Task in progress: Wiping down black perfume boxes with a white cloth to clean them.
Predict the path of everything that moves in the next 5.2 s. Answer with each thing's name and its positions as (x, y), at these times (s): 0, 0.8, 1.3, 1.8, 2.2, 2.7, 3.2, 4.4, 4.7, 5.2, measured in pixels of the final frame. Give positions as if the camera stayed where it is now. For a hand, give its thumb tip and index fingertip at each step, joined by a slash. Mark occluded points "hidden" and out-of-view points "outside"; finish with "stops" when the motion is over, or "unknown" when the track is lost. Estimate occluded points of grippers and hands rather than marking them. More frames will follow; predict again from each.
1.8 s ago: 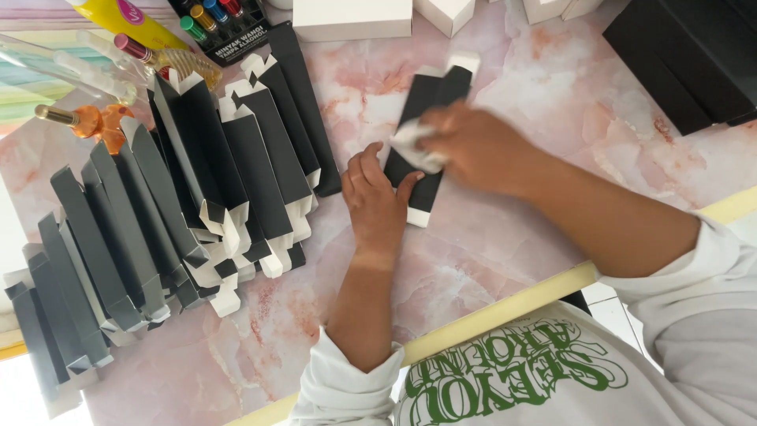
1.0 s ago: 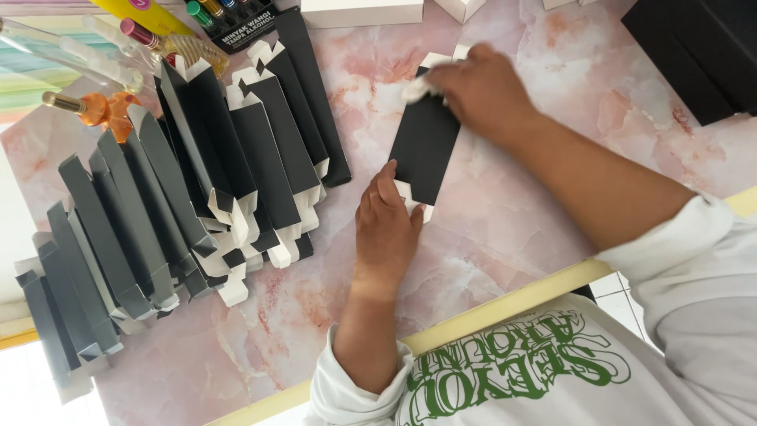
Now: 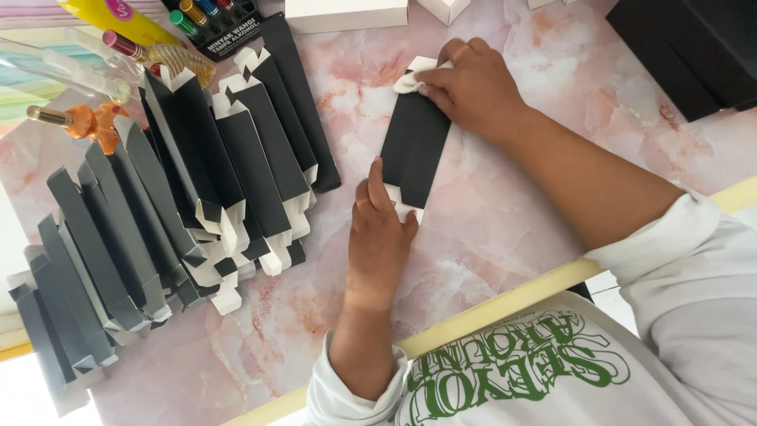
white cloth: (410, 82) (406, 173) (397, 112) (404, 113) (433, 85) (393, 116) (414, 197) (402, 186) (439, 95) (480, 55)
left hand: (412, 216)/(369, 161) (411, 217)/(370, 159) (409, 216)/(370, 158) (412, 217)/(372, 163) (412, 217)/(372, 163) (411, 217)/(369, 159) (410, 218)/(367, 160) (410, 220)/(367, 161) (411, 216)/(377, 165) (421, 185)/(374, 153)
right hand: (426, 93)/(424, 85) (422, 171)/(418, 165) (413, 122)/(423, 122) (418, 121)/(421, 113) (447, 99)/(441, 89) (409, 120)/(416, 116) (429, 195)/(417, 196) (409, 193)/(400, 191) (447, 104)/(442, 97) (472, 44)/(471, 38)

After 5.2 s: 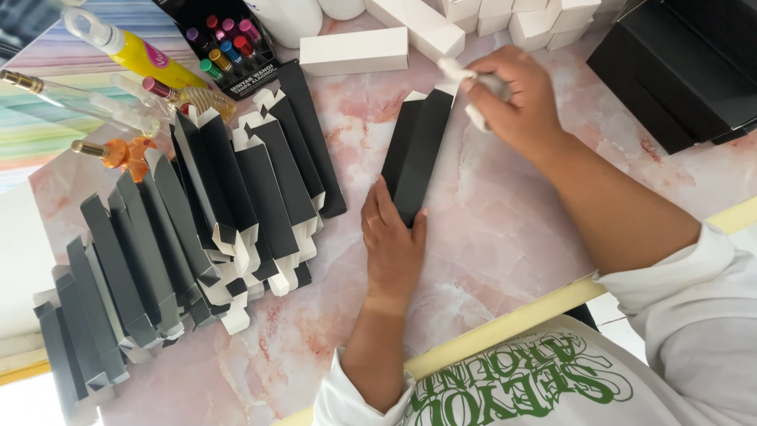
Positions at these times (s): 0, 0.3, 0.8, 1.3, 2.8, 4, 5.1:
flat black perfume box: (415, 157) (427, 161) (421, 171) (420, 169) (418, 172) (412, 164) (403, 155)
white cloth: (473, 95) (405, 179) (401, 166) (445, 98) (392, 181) (428, 118) (405, 223)
left hand: (422, 210)/(378, 181) (417, 210)/(372, 179) (420, 248)/(379, 206) (418, 246)/(389, 197) (427, 251)/(368, 191) (433, 267)/(380, 189) (416, 246)/(360, 179)
right hand: (466, 86)/(464, 81) (422, 180)/(417, 173) (415, 177)/(415, 170) (452, 105)/(450, 102) (405, 182)/(399, 177) (438, 124)/(431, 117) (426, 234)/(419, 227)

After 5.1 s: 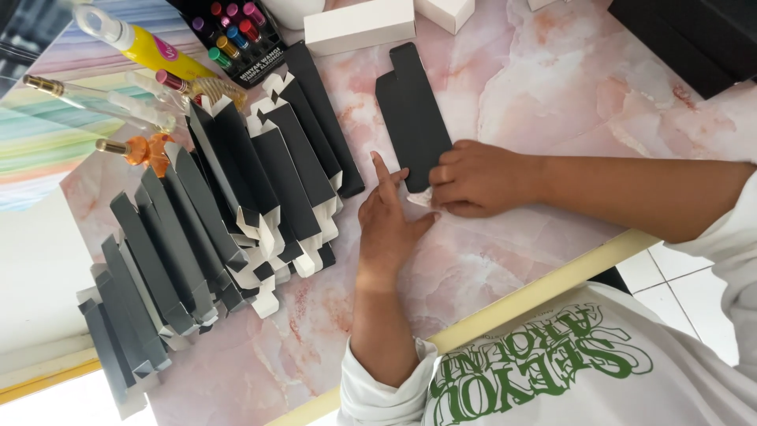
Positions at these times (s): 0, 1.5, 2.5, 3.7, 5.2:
flat black perfume box: (415, 128) (448, 150) (447, 156) (363, 100) (350, 107)
white cloth: (422, 198) (427, 130) (424, 68) (431, 141) (443, 111)
left hand: (435, 220)/(374, 156) (414, 180)/(403, 154) (455, 191)/(407, 154) (402, 146)/(375, 131) (388, 152)/(363, 139)
right hand: (445, 207)/(438, 200) (441, 147)/(450, 139) (440, 73)/(438, 71) (429, 157)/(422, 113) (454, 108)/(450, 94)

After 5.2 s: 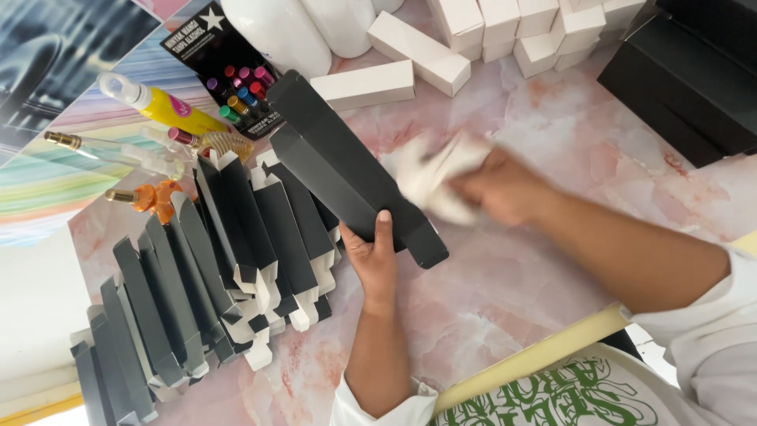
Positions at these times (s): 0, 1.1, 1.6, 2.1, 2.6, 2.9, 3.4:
flat black perfume box: (348, 169) (456, 189) (355, 181) (403, 171) (422, 179) (396, 173) (378, 173)
white cloth: (438, 175) (490, 126) (451, 151) (443, 199) (460, 165) (444, 197) (444, 211)
left hand: (383, 212)/(359, 198) (411, 238)/(463, 220) (380, 218)/(369, 214) (415, 219)/(403, 215) (425, 222)/(411, 220) (404, 214)/(394, 208) (389, 208)/(382, 204)
right hand: (449, 173)/(445, 159) (475, 122)/(493, 87) (444, 175)/(434, 152) (438, 189)/(445, 135) (448, 161)/(464, 112) (437, 201)/(431, 138) (434, 227)/(416, 162)

